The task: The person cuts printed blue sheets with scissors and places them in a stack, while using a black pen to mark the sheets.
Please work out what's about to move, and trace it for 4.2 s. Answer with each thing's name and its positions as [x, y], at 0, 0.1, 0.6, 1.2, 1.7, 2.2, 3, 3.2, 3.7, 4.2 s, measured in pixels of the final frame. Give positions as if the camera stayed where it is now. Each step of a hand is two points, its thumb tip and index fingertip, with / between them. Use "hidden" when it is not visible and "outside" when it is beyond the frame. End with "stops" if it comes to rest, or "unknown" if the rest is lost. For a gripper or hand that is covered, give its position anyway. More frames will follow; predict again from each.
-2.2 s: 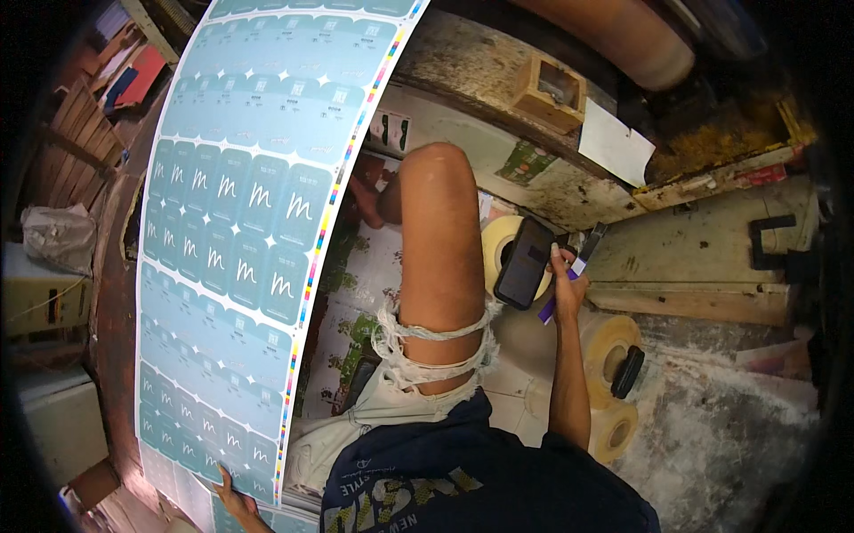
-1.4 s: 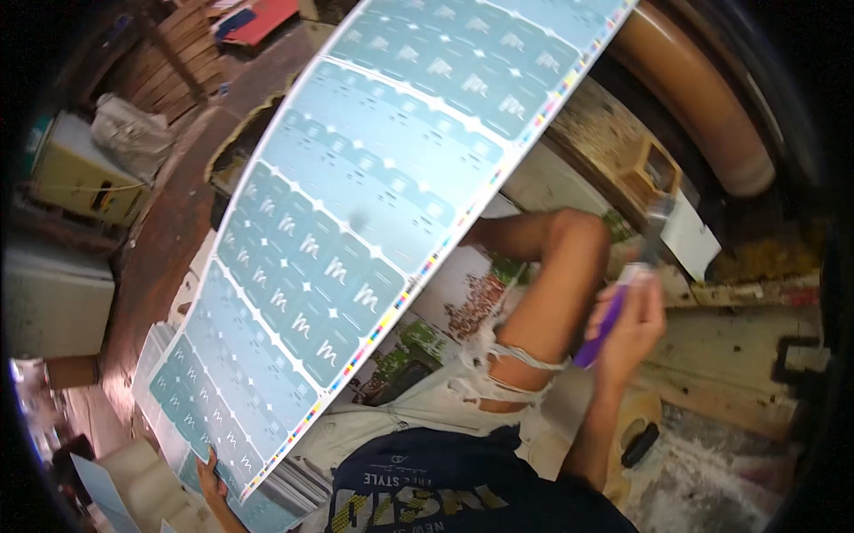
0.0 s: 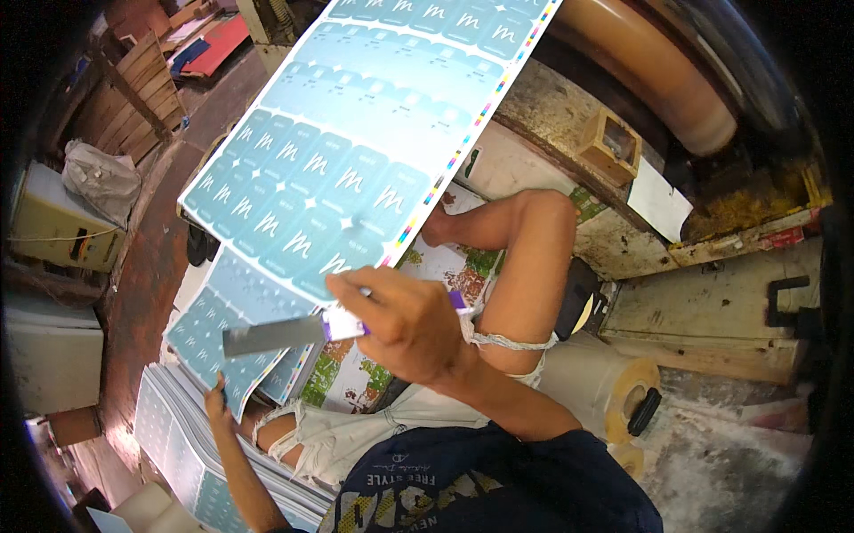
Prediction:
purple-handled knife: [340, 324] [305, 347] [502, 279] [593, 25] [580, 6] outside [408, 62] [401, 73] [391, 147] [411, 189]
printed blue sheet: [240, 313] [217, 343] [296, 323] hidden hidden hidden hidden hidden hidden hidden
printed blue sheet: [380, 107] [330, 96] [369, 115] [367, 111] [361, 140] [320, 203] [282, 237] [280, 236] [275, 245] [271, 257]
printed blue sheet: hidden hidden hidden outside outside outside [396, 9] [395, 17] [394, 36] [384, 54]
left hand: [218, 373]/[218, 373] [198, 381]/[195, 375] [253, 273]/[241, 262] [246, 309]/[225, 292] [251, 332]/[237, 325] [219, 371]/[209, 367] [290, 386]/[227, 369] [275, 379]/[215, 373] [292, 354]/[228, 348] [344, 249]/[311, 228]
right hand: [368, 319]/[336, 278] [334, 339]/[292, 298] [457, 289]/[446, 250] [595, 10]/[584, 13] [580, 9]/outside outside [418, 80]/[437, 83] [410, 94]/[440, 98] [421, 163]/[439, 154] [436, 195]/[449, 181]

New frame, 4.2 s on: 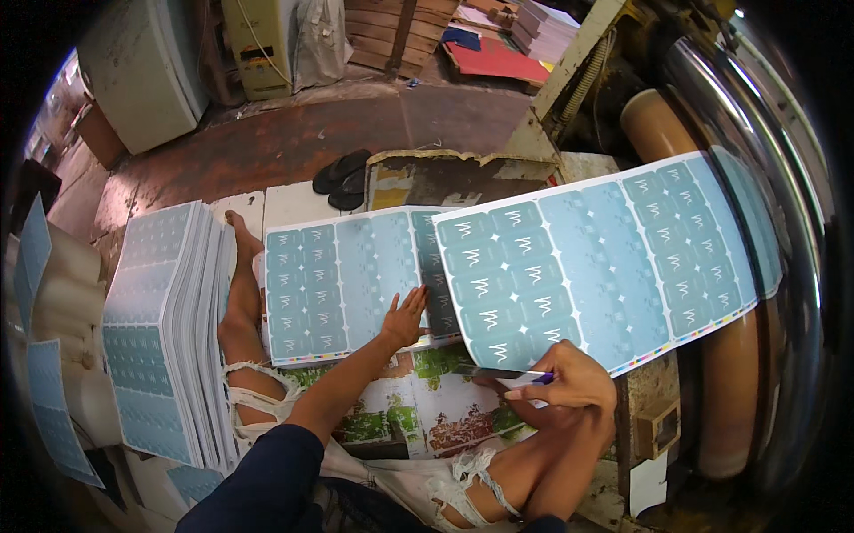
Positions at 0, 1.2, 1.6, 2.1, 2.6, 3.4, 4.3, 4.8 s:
purple-handled knife: [510, 374] [724, 298] [729, 305] [722, 276] [691, 275] [628, 292] [585, 310] [735, 286]
printed blue sheet: [380, 280] [311, 246] hidden hidden hidden hidden hidden hidden
printed blue sheet: [594, 266] [545, 253] [519, 270] [481, 277] [422, 274] [451, 266] [564, 219] [564, 219]
printed blue sheet: hidden [721, 190] [718, 194] [728, 198] [733, 209] [704, 224] [662, 252] [665, 241]
left hand: [429, 330]/[425, 292] [348, 299]/[348, 280] [321, 312]/[322, 296] [287, 313]/[287, 304] [264, 289]/[264, 283] [426, 350]/[447, 305] [519, 306]/[509, 297] [479, 319]/[466, 307]
right hand: [519, 396]/[536, 394] [733, 287]/[727, 285] [726, 305]/[744, 286] [722, 306]/[726, 273] [701, 301]/[698, 287] [634, 315]/[644, 321] [592, 343]/[599, 347] [729, 285]/[718, 292]

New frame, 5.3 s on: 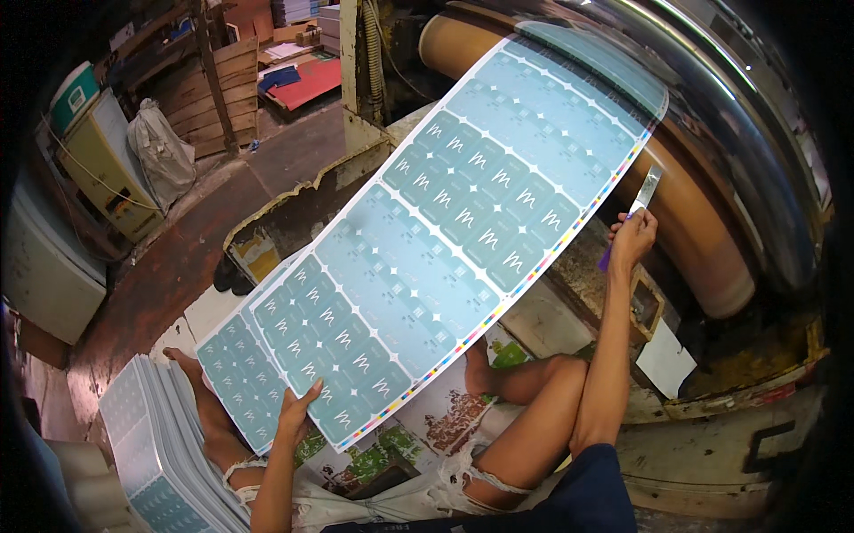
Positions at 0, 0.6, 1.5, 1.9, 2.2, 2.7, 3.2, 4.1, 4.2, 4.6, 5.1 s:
purple-handled knife: [634, 213] [613, 217] [488, 272] [438, 284] [430, 306] [380, 358] [353, 405] [613, 220] [627, 221] [597, 282] [595, 250]
printed blue sheet: [440, 240] [398, 294] [292, 354] [287, 346] [292, 348] [280, 350] [233, 393] [233, 393] [233, 393] [233, 393] hidden
printed blue sheet: [587, 73] [570, 106] [419, 229] [381, 259] [375, 292] [323, 329] [375, 308] [428, 245] [439, 236] [359, 316] [355, 317]
left hand: [320, 384]/[318, 373] [274, 423]/[273, 413] [201, 446]/[197, 441] [207, 425]/[202, 416] [239, 407]/[207, 385] [324, 394]/[323, 363] [353, 359]/[356, 346] [340, 384]/[341, 383] [334, 386]/[337, 385] [262, 427]/[265, 420] [245, 442]/[247, 434]
right hand: [641, 207]/[636, 207] [614, 207]/[608, 211] [503, 294]/[494, 271] [455, 309]/[449, 293] [439, 328]/[448, 315] [401, 375]/[412, 364] [378, 416]/[385, 397] [611, 203]/[600, 212] [628, 203]/[616, 210] [606, 273]/[605, 260] [598, 238]/[591, 235]

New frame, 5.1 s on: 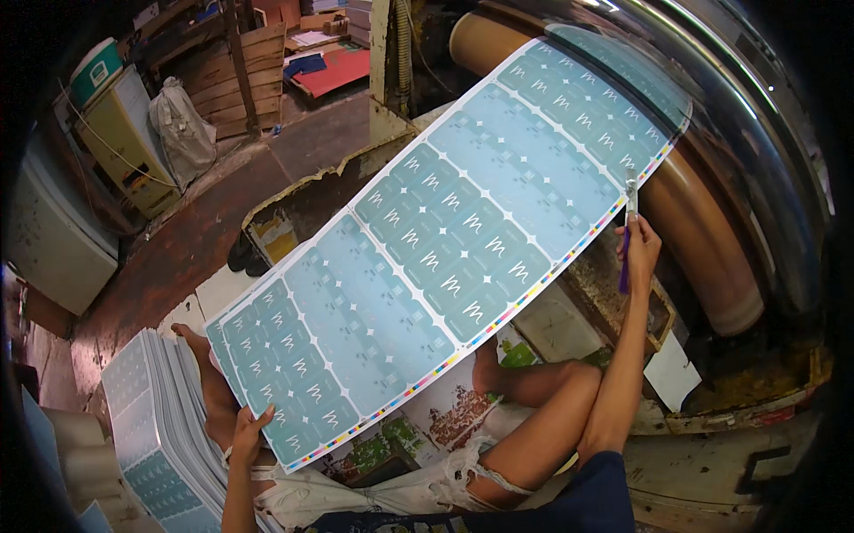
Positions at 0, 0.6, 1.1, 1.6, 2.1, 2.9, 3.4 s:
purple-handled knife: [630, 224] [622, 181] [576, 218] [472, 278] [438, 302] [393, 365] [592, 235]
printed blue sheet: [403, 277] [410, 275] [294, 332] [305, 333] [308, 331] [253, 372] [253, 372]
printed blue sheet: [587, 104] [601, 94] [559, 130] [482, 204] [458, 237] [439, 264] [450, 256]
left hand: [273, 408]/[274, 400] [275, 405]/[272, 392] [180, 429]/[179, 421] [224, 398]/[220, 389] [266, 435]/[220, 397] [356, 362]/[356, 349] [340, 374]/[341, 365]
right hand: [634, 212]/[626, 211] [642, 200]/[628, 161] [594, 242]/[583, 219] [480, 298]/[481, 287] [442, 325]/[458, 320] [410, 386]/[418, 372] [578, 229]/[572, 231]

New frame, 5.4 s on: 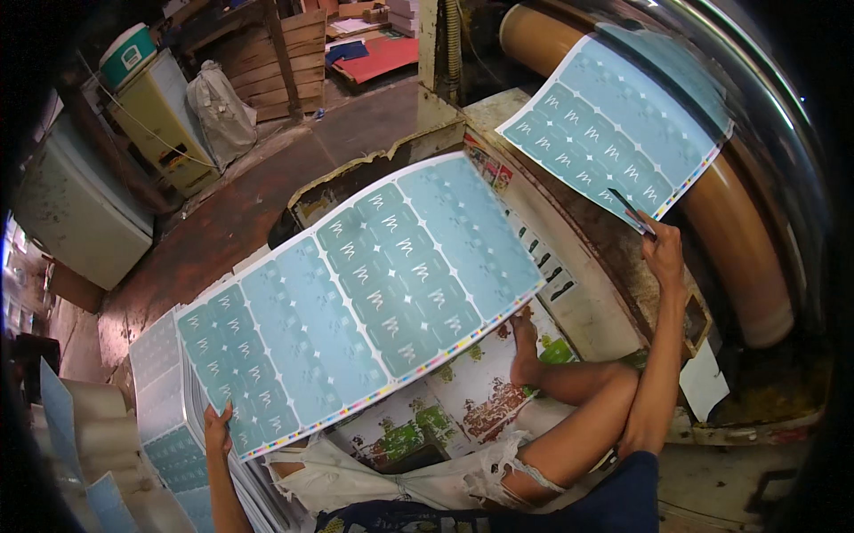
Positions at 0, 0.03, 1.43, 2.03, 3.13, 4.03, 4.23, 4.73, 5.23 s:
purple-handled knife: [632, 213] [631, 214] [511, 260] [435, 332] [685, 165] [648, 188] [644, 173] [621, 161] [596, 181]
printed blue sheet: [354, 306] [353, 308] [353, 291] [276, 317] [276, 317] hidden hidden hidden hidden
printed blue sheet: [614, 131] [612, 130] [555, 166] [490, 181] [516, 146] [429, 265] [403, 268] [380, 252] [343, 224]
printed blue sheet: hidden hidden hidden hidden [629, 50] [620, 97] [619, 97] [623, 92] [603, 107]
left hand: [230, 402]/[227, 392] [230, 399]/[227, 389] [412, 348]/[392, 306] [406, 311]/[407, 299] [334, 364]/[327, 347] [267, 412]/[260, 395] [248, 409]/[241, 394] [270, 368]/[265, 358] [372, 337]/[338, 304]
right hand: [649, 237]/[640, 210] [647, 238]/[637, 212] [521, 283]/[550, 287] [466, 352]/[478, 334] [690, 155]/[692, 149] [672, 210]/[653, 163] [665, 206]/[648, 169] [642, 192]/[628, 170] [604, 207]/[623, 215]

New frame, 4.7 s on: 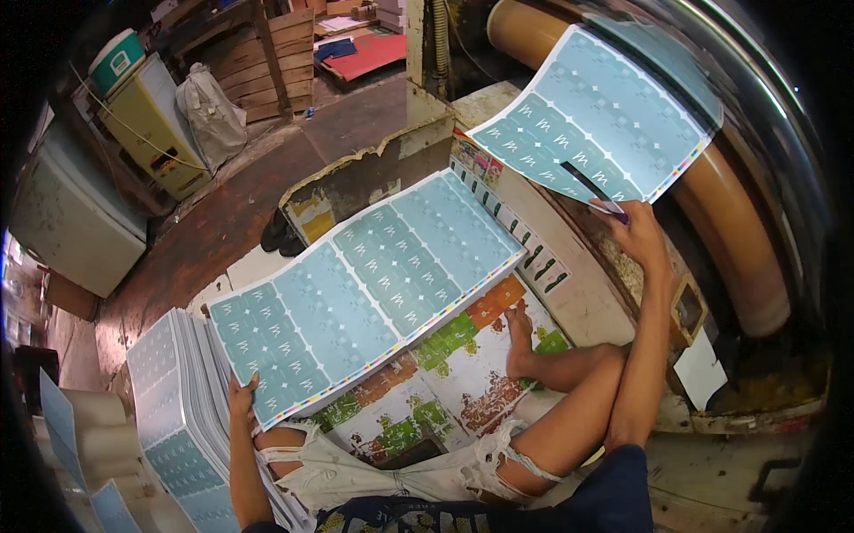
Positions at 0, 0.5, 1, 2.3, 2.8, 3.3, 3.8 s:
purple-handled knife: [595, 191] [568, 210] [517, 278] [684, 198] [680, 199] [680, 188] [650, 177]
printed blue sheet: [363, 286] [333, 290] [333, 290] [333, 290] [333, 290] [333, 290] hidden
printed blue sheet: [603, 123] [581, 139] [547, 170] [518, 200] [471, 239] [447, 263] [419, 283]
printed blue sheet: hidden hidden hidden [647, 66] [630, 90] [624, 97] [624, 103]
left hand: [259, 375]/[254, 365] [355, 346]/[322, 314] [441, 314]/[421, 299] [393, 326]/[385, 315] [333, 366]/[329, 351] [303, 384]/[299, 369] [280, 403]/[272, 387]
right hand: [613, 221]/[601, 199] [574, 236]/[592, 242] [545, 297]/[552, 289] [686, 183]/[685, 181] [684, 187]/[681, 181] [665, 201]/[671, 193] [667, 204]/[652, 170]

